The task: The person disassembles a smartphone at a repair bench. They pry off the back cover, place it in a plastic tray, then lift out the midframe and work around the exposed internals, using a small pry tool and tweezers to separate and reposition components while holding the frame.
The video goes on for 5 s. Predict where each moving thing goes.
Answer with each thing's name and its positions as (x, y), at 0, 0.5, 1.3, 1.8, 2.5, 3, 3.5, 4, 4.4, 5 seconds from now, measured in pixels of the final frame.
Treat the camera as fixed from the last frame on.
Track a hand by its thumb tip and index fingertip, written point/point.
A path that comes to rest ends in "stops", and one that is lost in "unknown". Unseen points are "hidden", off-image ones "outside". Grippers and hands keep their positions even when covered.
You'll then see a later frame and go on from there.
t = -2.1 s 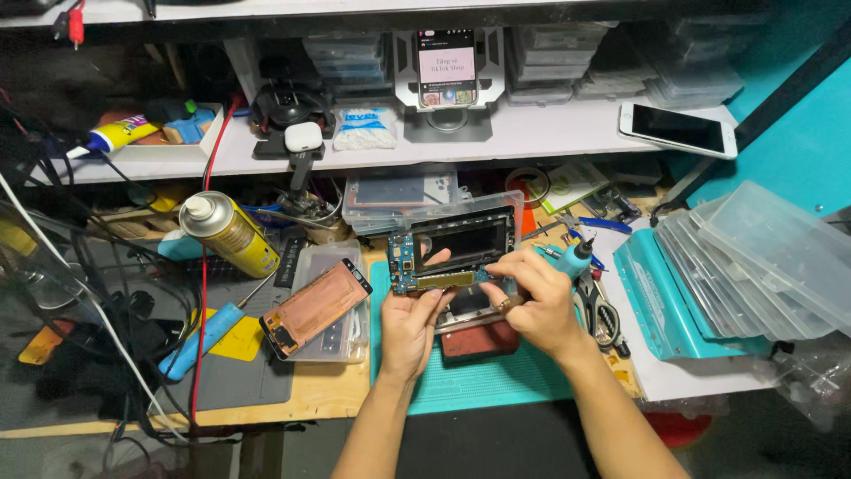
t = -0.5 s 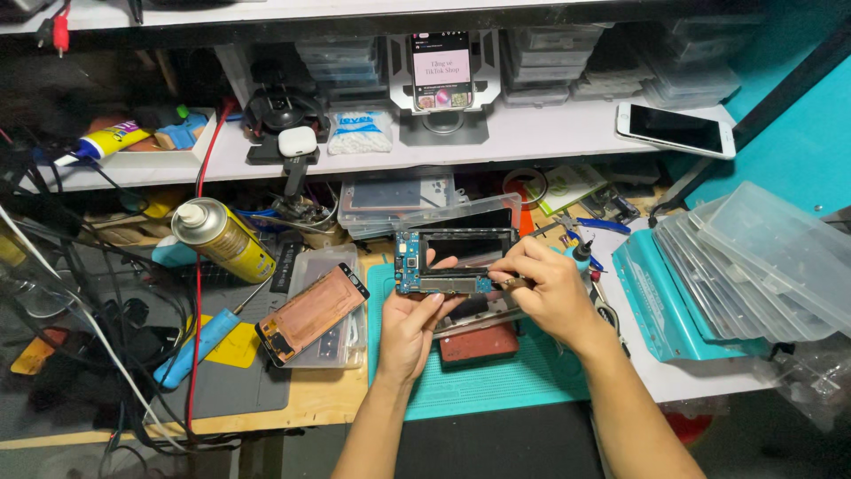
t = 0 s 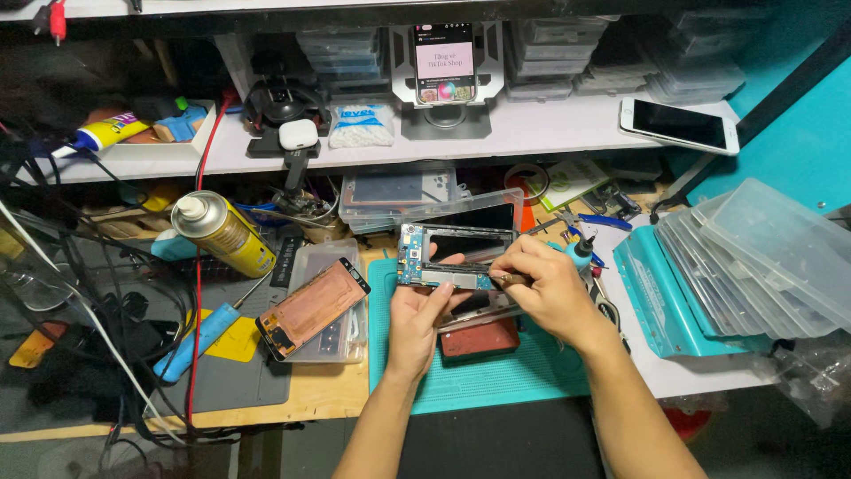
phone midframe with blue circuit board: (455, 258) (446, 262) (463, 241) (466, 239) (443, 237) (445, 239) (441, 238) (437, 238) (430, 238) (440, 237)
metal tweezers: (511, 278) (500, 290) (549, 255) (550, 259) (534, 255) stops
left hand: (447, 285)/(435, 245) (442, 280)/(434, 258) (446, 260)/(454, 255) (427, 256)/(439, 255) (443, 262)/(450, 260) (451, 263)/(460, 258) (450, 260)/(459, 258) (447, 260)/(457, 260) (440, 260)/(451, 259) (452, 259)/(460, 256)
right hand: (500, 277)/(498, 270) (491, 285)/(486, 276) (518, 254)/(515, 252) (519, 261)/(518, 260) (505, 256)/(503, 252) (509, 251)/(507, 249) (503, 253)/(499, 244) (508, 253)/(494, 257) (509, 253)/(496, 248) (503, 250)/(502, 258)

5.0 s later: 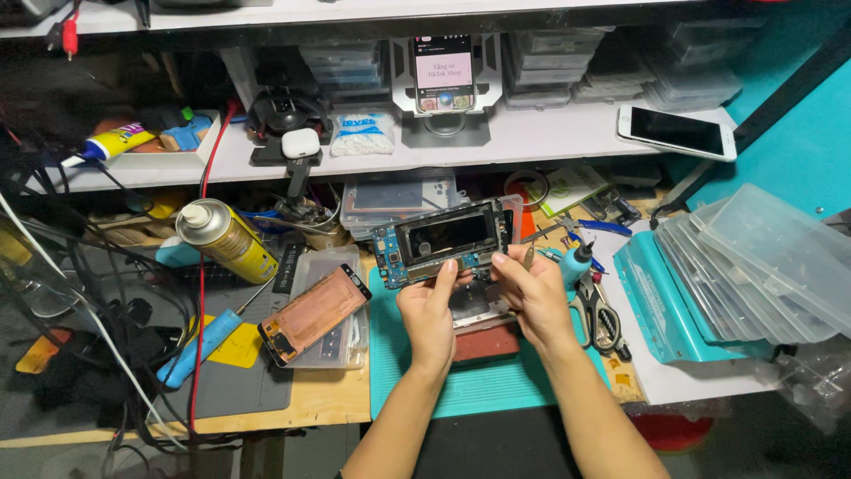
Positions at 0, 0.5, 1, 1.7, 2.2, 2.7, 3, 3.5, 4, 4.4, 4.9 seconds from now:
phone midframe with blue circuit board: (439, 243) (446, 246) (446, 246) (466, 241) (456, 243) (473, 260) (471, 265) (468, 268) (464, 275) (459, 291) (467, 295)
metal tweezers: (528, 258) (525, 258) (521, 261) (540, 262) (564, 258) (557, 251) (538, 261) (536, 265) (531, 266) (527, 251) (527, 247)
left hand: (451, 265)/(459, 262) (460, 267)/(466, 262) (461, 270)/(465, 263) (477, 267)/(482, 263) (460, 265)/(450, 253) (464, 280)/(456, 254) (457, 277)/(452, 247) (450, 269)/(444, 243) (444, 273)/(438, 258) (439, 278)/(436, 272) (451, 285)/(446, 279)
right hand: (501, 256)/(500, 264) (494, 257)/(501, 268) (488, 258)/(498, 272) (507, 258)/(514, 270) (543, 252)/(530, 243) (543, 243)/(521, 238) (509, 262)/(502, 258) (502, 270)/(499, 268) (494, 274)/(494, 269) (492, 257)/(490, 247) (489, 252)/(488, 244)

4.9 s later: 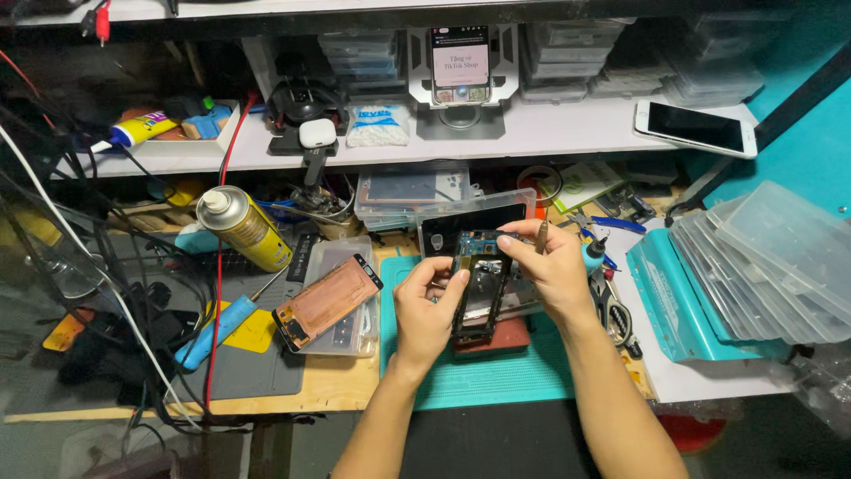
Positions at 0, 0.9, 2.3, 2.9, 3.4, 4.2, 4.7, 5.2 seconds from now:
phone midframe with blue circuit board: (480, 283) (490, 282) (370, 251) (380, 239) (422, 252) (442, 258) (434, 243) (437, 250)
metal tweezers: (541, 237) (544, 236) (509, 265) (530, 262) (569, 232) (459, 306) (471, 291) (476, 286)
small blue flex circuit board: hidden hidden (487, 270) (500, 258) hidden hidden hidden hidden
left hand: (464, 273)/(460, 267) (474, 272)/(470, 267) (350, 269)/(343, 256) (365, 263)/(353, 236) (420, 275)/(411, 239) (411, 261)/(433, 237) (437, 264)/(434, 233) (436, 260)/(435, 232)
right hand: (503, 241)/(502, 234) (508, 237)/(507, 233) (505, 279)/(509, 268) (512, 271)/(517, 262) (551, 239)/(550, 246) (450, 303)/(444, 281) (465, 292)/(459, 279) (466, 292)/(459, 267)

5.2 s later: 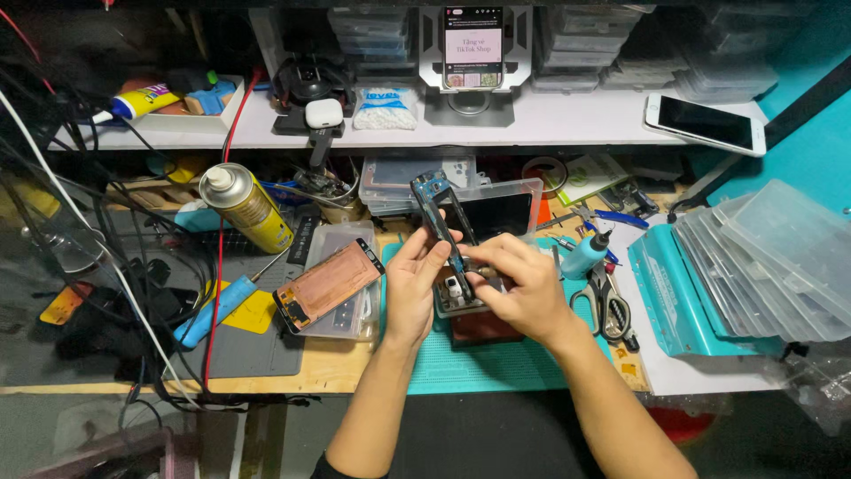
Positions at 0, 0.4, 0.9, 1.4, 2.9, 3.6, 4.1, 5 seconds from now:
phone midframe with blue circuit board: (445, 234) (445, 239) (434, 228) (410, 217) (439, 234) (442, 235) (458, 231) (458, 234)
metal tweezers: (484, 271) (483, 286) (578, 233) (532, 252) (553, 225) (540, 229) (559, 226) (555, 225)
small blue flex circuit board: hidden hidden (525, 261) (518, 250) (516, 222) (504, 229) (523, 228) (521, 231)
left hand: (444, 244)/(444, 216) (445, 244)/(445, 222) (419, 236)/(419, 209) (409, 242)/(391, 209) (457, 271)/(439, 238) (462, 273)/(446, 240) (476, 267)/(463, 237) (471, 270)/(462, 240)
right hand: (474, 277)/(468, 252) (475, 277)/(470, 257) (552, 239)/(563, 233) (521, 263)/(533, 254) (517, 229)/(519, 229) (505, 235)/(511, 237) (526, 231)/(531, 235) (522, 234)/(528, 239)

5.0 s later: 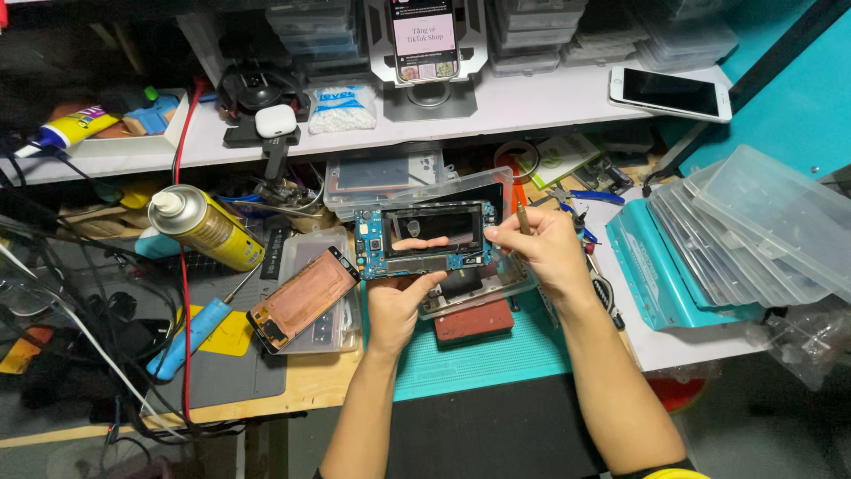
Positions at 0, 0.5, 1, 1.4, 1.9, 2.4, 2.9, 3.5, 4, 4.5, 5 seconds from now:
phone midframe with blue circuit board: (424, 239) (422, 240) (437, 225) (444, 223) (474, 230) (459, 244) (454, 248) (456, 245) (452, 246) (455, 251) (459, 251)
metal tweezers: (523, 220) (521, 217) (528, 206) (535, 204) (533, 211) (512, 216) (503, 219) (503, 215) (519, 206) (518, 213) (526, 212)
small blue flex circuit board: (489, 229) (486, 228) (496, 216) (504, 211) (490, 208) (467, 217) (463, 220) (460, 213) (464, 204) stops
left hand: (441, 276)/(428, 246) (440, 276)/(425, 246) (422, 264)/(406, 224) (396, 238)/(368, 208) (473, 208)/(474, 194) (454, 219)/(455, 210) (453, 223)/(450, 216) (450, 218)/(446, 211) (430, 201)/(428, 198) (457, 211)/(431, 208) (458, 209)/(431, 208)
right hand: (490, 232)/(497, 237) (489, 232)/(498, 233) (498, 219)/(502, 217) (503, 215)/(507, 212) (502, 222)/(506, 216) (482, 227)/(487, 217) (471, 228)/(482, 224) (472, 224)/(478, 213) (491, 211)/(488, 202) (492, 213)/(492, 207) (493, 218)/(494, 205)

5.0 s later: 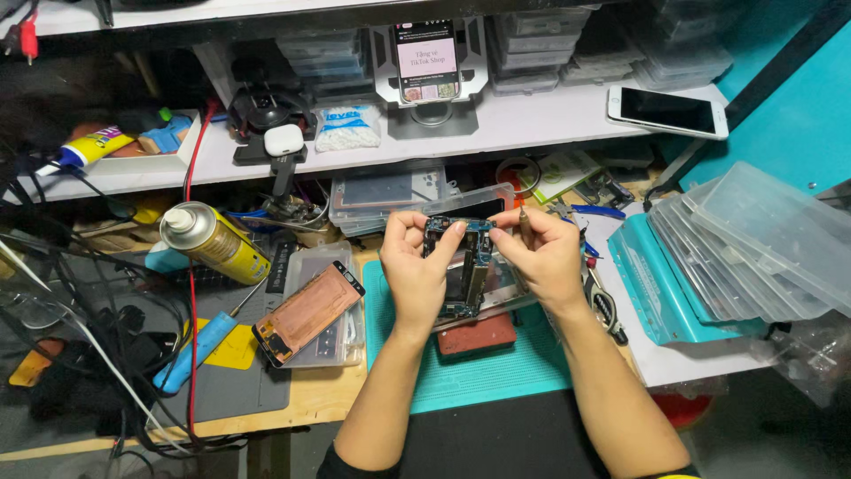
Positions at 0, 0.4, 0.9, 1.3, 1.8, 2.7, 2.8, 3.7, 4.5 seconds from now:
phone midframe with blue circuit board: (460, 266) (462, 266) (464, 262) (465, 263) (466, 264) (465, 227) (467, 229) (443, 269) (446, 282)
metal tweezers: (525, 229) (528, 233) (526, 235) (530, 236) (530, 238) (534, 220) (538, 220) (522, 210) (519, 208)
small blue flex circuit board: (468, 225) (472, 230) (475, 234) (476, 235) (474, 234) (474, 202) (479, 198) hidden hidden
left hand: (459, 226)/(433, 225) (464, 232)/(434, 227) (466, 237)/(437, 230) (469, 238)/(439, 231) (465, 240)/(438, 232) (477, 234)/(437, 188) (496, 249)/(461, 193) (407, 224)/(472, 218) (415, 236)/(480, 236)
right hand: (494, 235)/(494, 222) (495, 238)/(497, 229) (495, 238)/(496, 231) (497, 238)/(497, 234) (495, 240)/(497, 234) (499, 218)/(500, 208) (501, 218)/(503, 208) (493, 210)/(489, 193) (491, 220)/(488, 218)

